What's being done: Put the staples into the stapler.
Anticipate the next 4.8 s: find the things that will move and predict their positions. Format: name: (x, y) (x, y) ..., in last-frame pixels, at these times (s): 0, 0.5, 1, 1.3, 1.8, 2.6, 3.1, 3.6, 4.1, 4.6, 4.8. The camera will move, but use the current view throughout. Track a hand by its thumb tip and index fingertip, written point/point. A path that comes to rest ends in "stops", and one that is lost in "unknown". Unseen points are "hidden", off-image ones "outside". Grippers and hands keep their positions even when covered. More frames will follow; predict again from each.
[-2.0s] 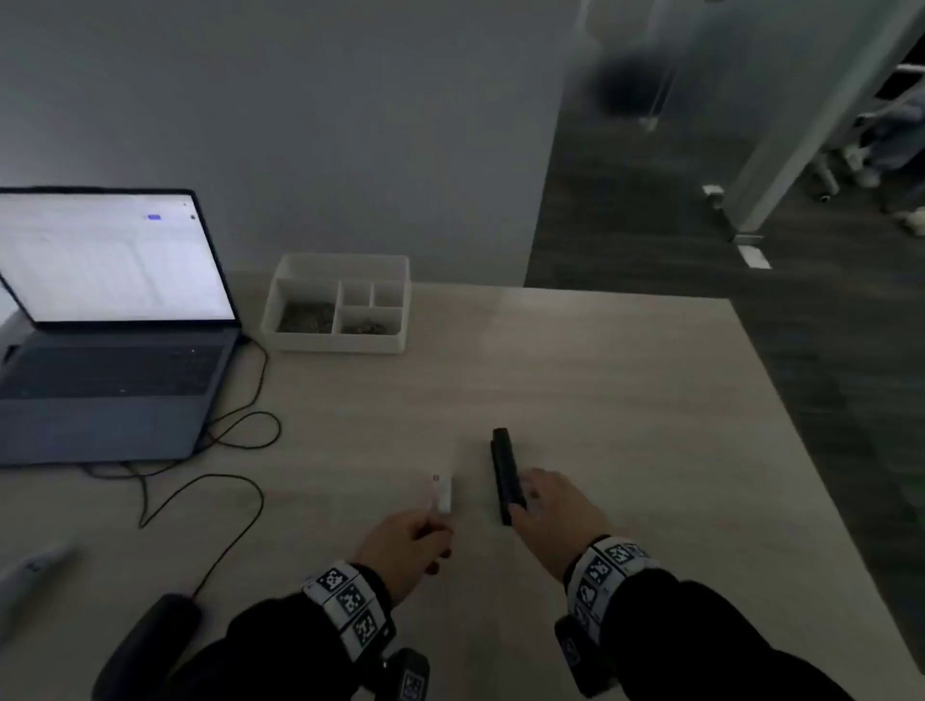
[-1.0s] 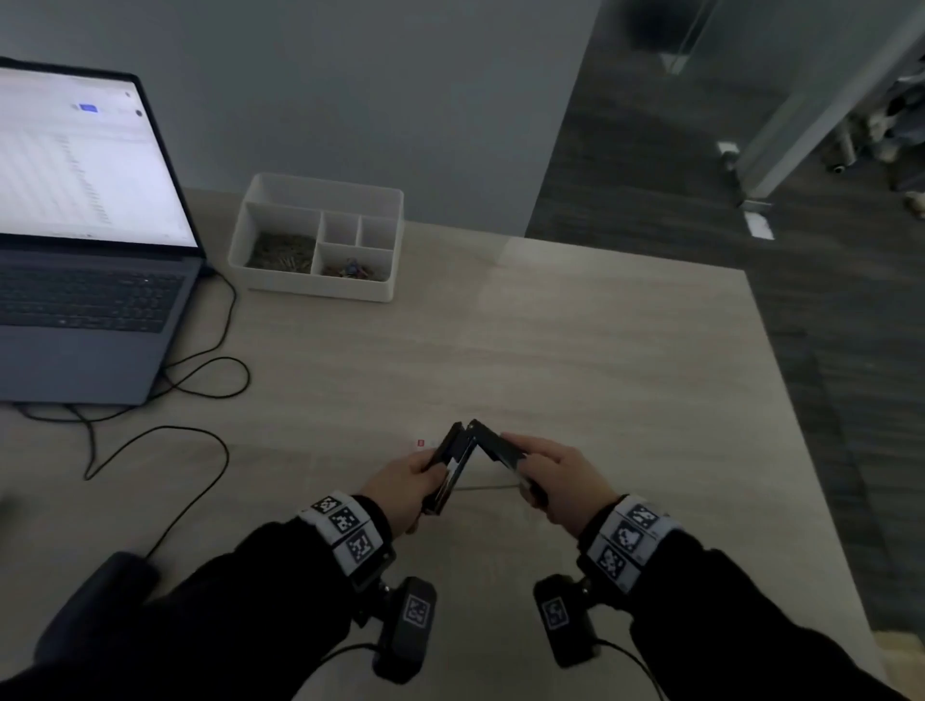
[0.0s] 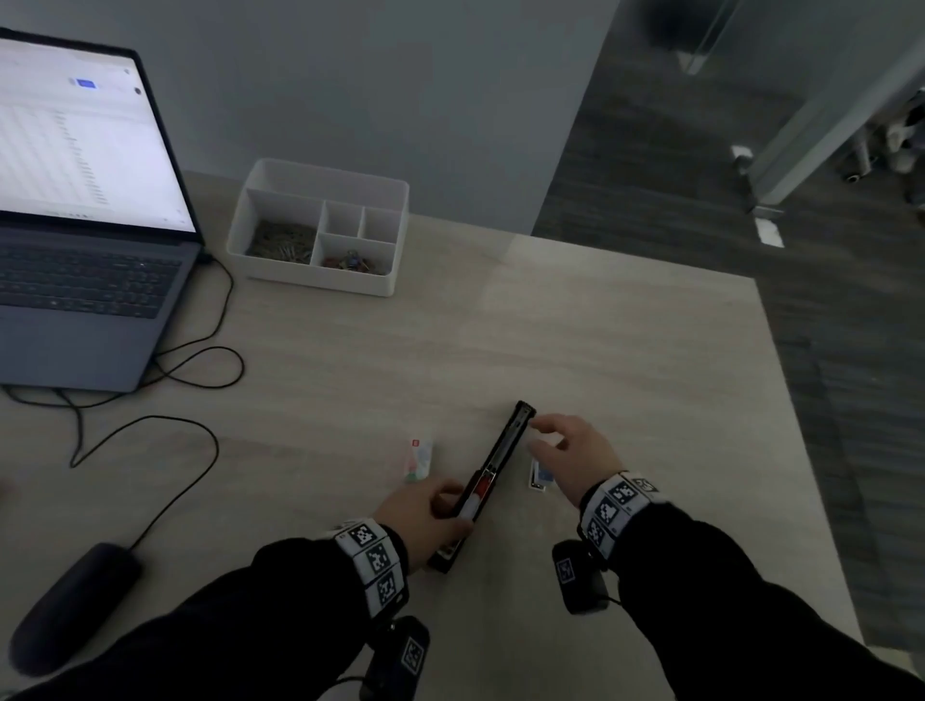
small blue and white stapler: (539, 474) (511, 506) (522, 527) (506, 529) (503, 559) stops
small staple box: (418, 460) (418, 460) (418, 460) (418, 460) (421, 455) (485, 503) (474, 516) (461, 517) (461, 515) (463, 506) (462, 507)
strip of staples: hidden hidden hidden hidden hidden hidden (506, 499) (494, 495) (502, 496) (528, 489) (533, 489)
left hand: (472, 518)/(467, 489) (497, 525)/(486, 492) (489, 550)/(500, 528) (475, 549)/(479, 539) (446, 476)/(411, 456) (465, 516)/(494, 482) (457, 517)/(474, 498) (453, 514)/(467, 494) (447, 515)/(461, 495) (441, 508)/(457, 490) (444, 508)/(456, 488)
right hand: (531, 435)/(529, 422) (505, 509)/(515, 493) (554, 485)/(534, 507) (537, 482)/(529, 518) (553, 490)/(554, 477) (502, 490)/(507, 487) (526, 494)/(525, 485) (492, 503)/(505, 504) (510, 497)/(507, 506) (531, 481)/(528, 490) (536, 481)/(533, 490)

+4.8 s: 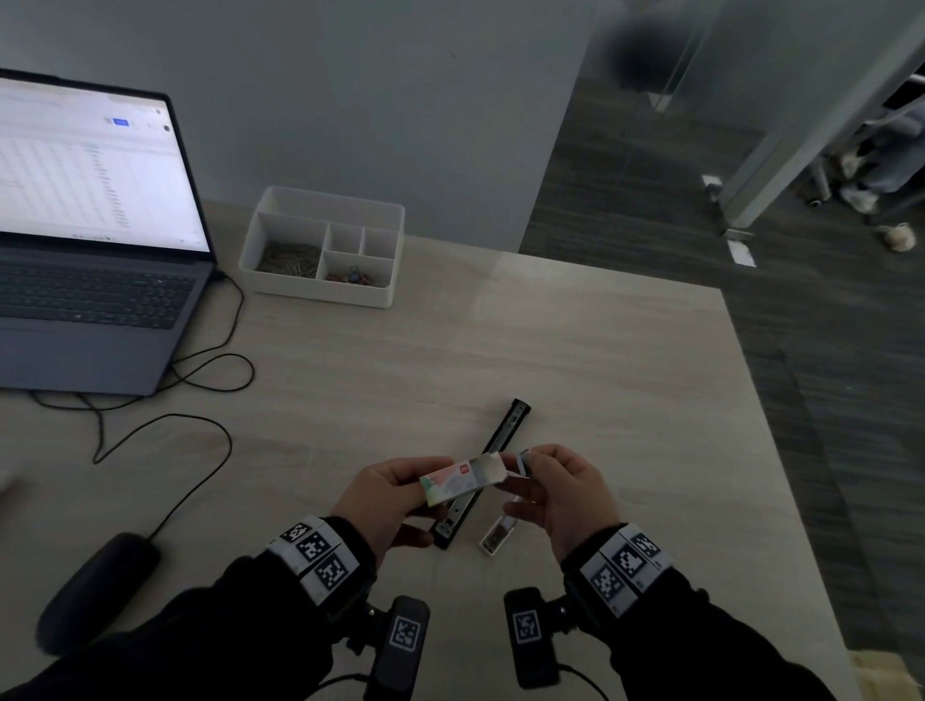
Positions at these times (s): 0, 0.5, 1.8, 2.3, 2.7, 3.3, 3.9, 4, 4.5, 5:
black stapler: (491, 454) (491, 454) (491, 454) (491, 454) (491, 454) (491, 454) (491, 454) (491, 454) (491, 454) (470, 461)
small staple box: (460, 480) (465, 485) (382, 469) stops
strip of staples: (522, 464) (496, 478) hidden (476, 473) (487, 472) (475, 476) (464, 484) (454, 492) hidden hidden
left hand: (443, 484)/(454, 466) (441, 498)/(465, 471) (483, 461)/(487, 464) (471, 471)/(481, 473) (447, 472)/(439, 474) (433, 486)/(429, 478) (444, 498)/(435, 485) (450, 502)/(440, 487) (451, 496)/(444, 487) (445, 520)/(435, 511)
right hand: (524, 458)/(522, 464) (499, 468)/(498, 479) (481, 467)/(476, 474) (479, 476)/(476, 473) (492, 486)/(487, 481) (483, 468)/(481, 479) (468, 470)/(472, 487) (458, 472)/(462, 484) (458, 479)/(460, 488) (471, 474)/(473, 487)

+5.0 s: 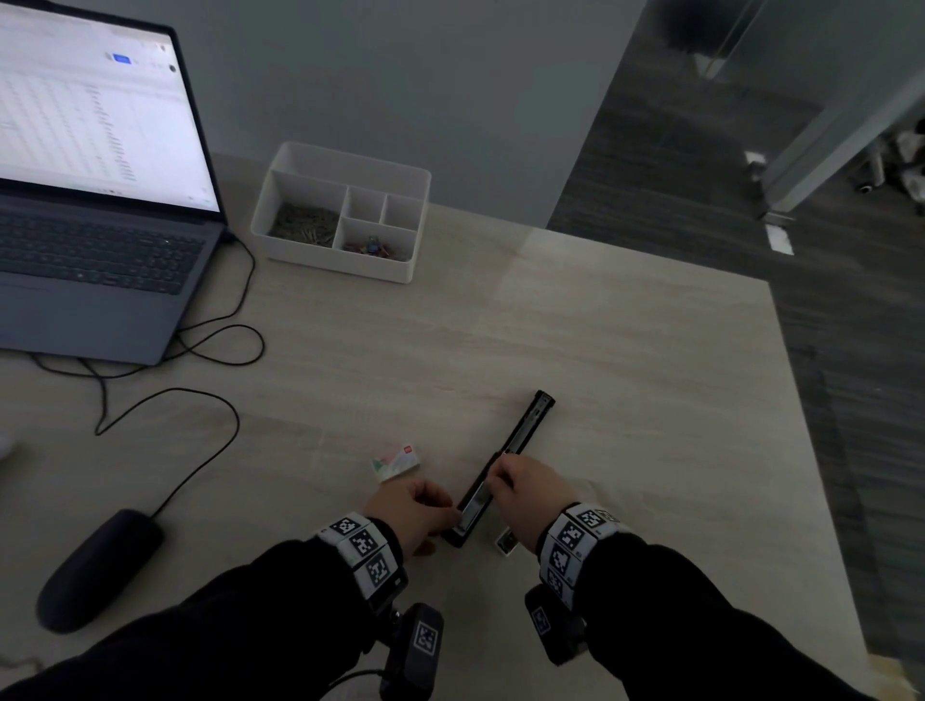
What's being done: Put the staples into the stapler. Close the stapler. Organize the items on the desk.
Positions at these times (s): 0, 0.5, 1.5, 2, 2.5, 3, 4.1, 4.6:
black stapler: (494, 465) (494, 464) (495, 459) (474, 495) (490, 488) (501, 475) (489, 453) (489, 453)
small blue and white stapler: (507, 541) (507, 541) (507, 541) (507, 541) (507, 541) (507, 541) (530, 526) (530, 517)
left hand: (460, 517)/(450, 508) (463, 524)/(448, 513) (466, 519)/(461, 509) (426, 498)/(441, 507) (489, 514)/(465, 507) (481, 449)/(493, 462) (504, 529)/(510, 515) (519, 547)/(493, 531)
right hand: (491, 472)/(491, 485) (493, 469)/(494, 482) (511, 430)/(516, 412) (495, 496)/(476, 472) (566, 493)/(565, 476) (547, 503)/(547, 492) (547, 516)/(552, 506) (533, 513)/(534, 519)

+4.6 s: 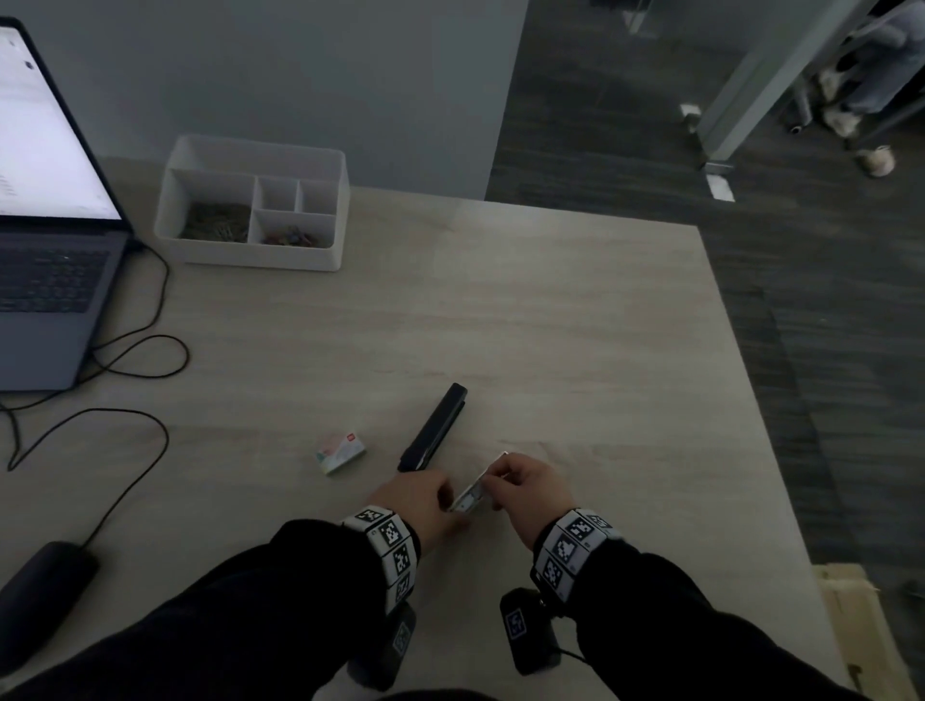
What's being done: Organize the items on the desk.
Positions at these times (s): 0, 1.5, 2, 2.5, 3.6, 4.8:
black stapler: (434, 428) (434, 428) (434, 428) (434, 428) (436, 390) (434, 377)
small blue and white stapler: (480, 484) (484, 481) (480, 484) (469, 503) (493, 410) (492, 390)
small staple box: (341, 452) (341, 452) (341, 452) (341, 452) hidden (368, 395)
left hand: (472, 515)/(447, 504) (470, 510)/(445, 505) (471, 513)/(446, 503) (412, 513)/(426, 507) (451, 407)/(435, 427) (380, 390)/(364, 382)
right hand: (482, 480)/(483, 485) (470, 495)/(470, 502) (502, 456)/(496, 460) (460, 518)/(464, 498) (498, 424)/(489, 410) (496, 406)/(486, 393)

